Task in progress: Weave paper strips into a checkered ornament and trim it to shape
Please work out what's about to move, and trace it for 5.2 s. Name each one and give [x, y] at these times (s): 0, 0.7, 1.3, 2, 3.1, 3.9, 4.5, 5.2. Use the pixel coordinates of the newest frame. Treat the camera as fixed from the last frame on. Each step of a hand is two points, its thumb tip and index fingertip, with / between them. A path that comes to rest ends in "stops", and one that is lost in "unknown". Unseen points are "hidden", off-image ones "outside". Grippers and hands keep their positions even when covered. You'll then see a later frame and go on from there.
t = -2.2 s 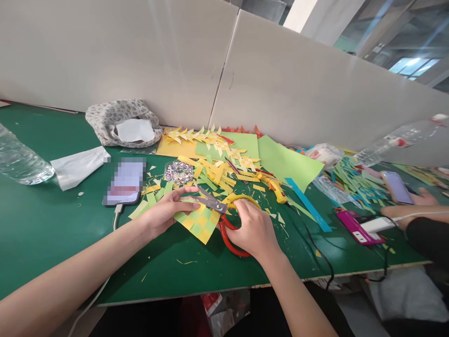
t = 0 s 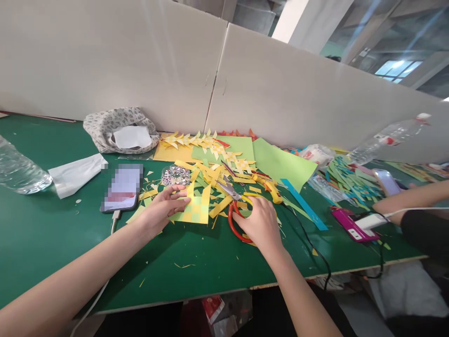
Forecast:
green and yellow woven paper fish: [193, 207] [224, 191] [210, 212] [215, 226] [211, 222] stops
left hand: [190, 199]/[185, 189] [186, 189]/[188, 189] [207, 217]/[210, 217] [210, 229]/[195, 233] [164, 188]/[167, 183] [181, 180]/[181, 186] [183, 178]/[183, 182] [168, 165]/[169, 169]
right hand: [235, 210]/[245, 198] [228, 204]/[231, 204] [219, 210]/[229, 191] [224, 204]/[229, 197] [213, 215]/[220, 199] [211, 214]/[217, 202] stops

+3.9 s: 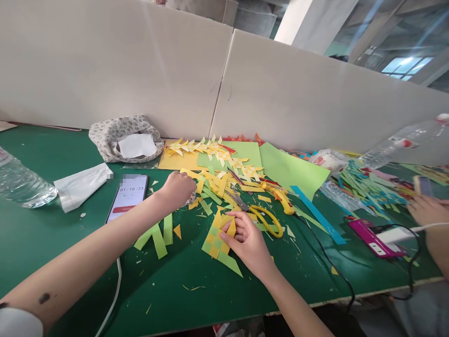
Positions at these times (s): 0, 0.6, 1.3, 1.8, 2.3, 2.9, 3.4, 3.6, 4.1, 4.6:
green and yellow woven paper fish: [220, 239] [221, 241] [221, 241] [219, 239] [223, 243] [224, 244] [220, 251] stops
left hand: [187, 192]/[186, 197] [189, 189]/[189, 193] [174, 176]/[174, 180] [179, 173]/[182, 178] [178, 178]/[182, 179] [182, 179]/[183, 177] [178, 178]/[179, 174] [179, 181]/[179, 175] [199, 196]/[192, 190] [208, 214]/[193, 210]
right hand: [220, 232]/[226, 217] [222, 233]/[227, 217] [223, 233]/[228, 218] [222, 233]/[227, 219] [225, 234]/[229, 220] [225, 235]/[229, 220] [227, 227]/[233, 217] [225, 228]/[231, 218] [224, 222]/[221, 214] [216, 220]/[209, 218]

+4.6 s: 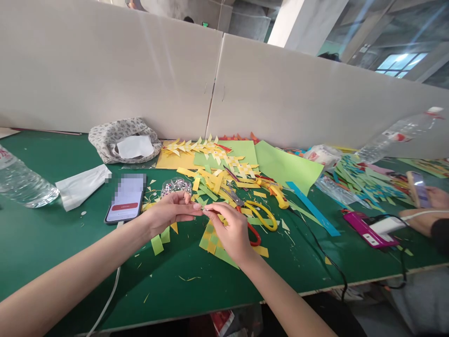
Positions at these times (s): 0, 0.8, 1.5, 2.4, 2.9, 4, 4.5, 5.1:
small googly eye: [203, 210] [202, 210] [201, 210] [203, 219] [205, 225] stops
left hand: [202, 206]/[188, 204] [188, 220]/[190, 208] [187, 212]/[189, 211] [204, 220]/[209, 224] [205, 223]/[207, 230] stops
right hand: [209, 212]/[203, 210] [197, 214]/[194, 217] [202, 211]/[199, 213] [209, 219]/[201, 218] [209, 224]/[202, 224] stops

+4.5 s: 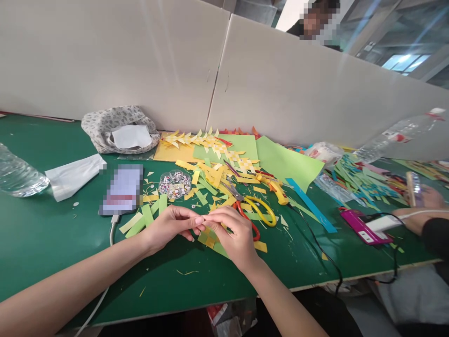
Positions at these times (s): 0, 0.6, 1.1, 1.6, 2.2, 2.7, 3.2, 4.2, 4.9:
left hand: [204, 219]/[205, 226] [204, 219]/[205, 227] [204, 219]/[206, 226] [204, 221]/[205, 226] [205, 223]/[205, 229] [203, 221]/[206, 228] [204, 221]/[205, 229] [200, 222]/[192, 217] [192, 211]/[182, 208]

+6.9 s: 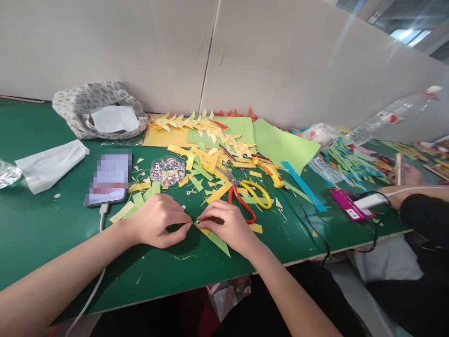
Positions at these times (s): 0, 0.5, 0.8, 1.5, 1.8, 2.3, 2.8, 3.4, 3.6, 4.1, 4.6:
green and yellow woven paper fish: [209, 231] [214, 232] [213, 232] [217, 224] [217, 223] [212, 214] [192, 189] [171, 178] [170, 177] [171, 178] [159, 167]
scissors with red and yellow handles: [239, 187] [239, 187] [239, 187] [239, 187] [239, 187] [239, 187] [239, 187] [239, 189] [239, 188] [250, 181] [214, 205]
small googly eye: [197, 222] hidden hidden hidden hidden [196, 210] [190, 187] [184, 162] [184, 160] [187, 163] [167, 152]
left hand: [188, 223]/[191, 227] [189, 233]/[202, 227] [189, 233]/[202, 226] [191, 232]/[201, 228] [192, 232]/[201, 227] [189, 196]/[192, 195] [198, 198]/[203, 200] [192, 192]/[190, 192] [187, 185]/[189, 190] [189, 191]/[188, 187] [184, 186]/[179, 182]
right hand: [199, 224]/[199, 224] [201, 217]/[200, 219] [201, 216]/[201, 219] [227, 192]/[224, 186] [221, 198]/[220, 186] [229, 190]/[237, 181] [214, 203]/[220, 193] [238, 201]/[240, 184] [246, 205]/[248, 186] [245, 188]/[257, 181] [203, 216]/[216, 198]

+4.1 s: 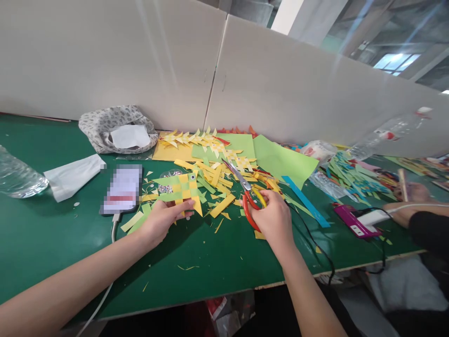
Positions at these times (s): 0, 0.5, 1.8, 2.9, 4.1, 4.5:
green and yellow woven paper fish: [180, 190] [172, 181] [172, 184] [169, 184] [172, 186] [174, 187]
scissors with red and yellow handles: [250, 195] [216, 217] [212, 221] stops
small googly eye: [192, 177] [176, 167] [174, 169] [168, 170] [177, 171] [178, 172]
left hand: [194, 202]/[193, 199] [189, 198]/[185, 194] [188, 200]/[184, 189] [188, 195]/[186, 194] [191, 196]/[192, 195] [191, 195]/[192, 196]
right hand: [246, 201]/[257, 195] [206, 226]/[219, 210] [204, 229]/[216, 213] [202, 230]/[218, 229] [202, 228]/[218, 228] [201, 229]/[220, 232]

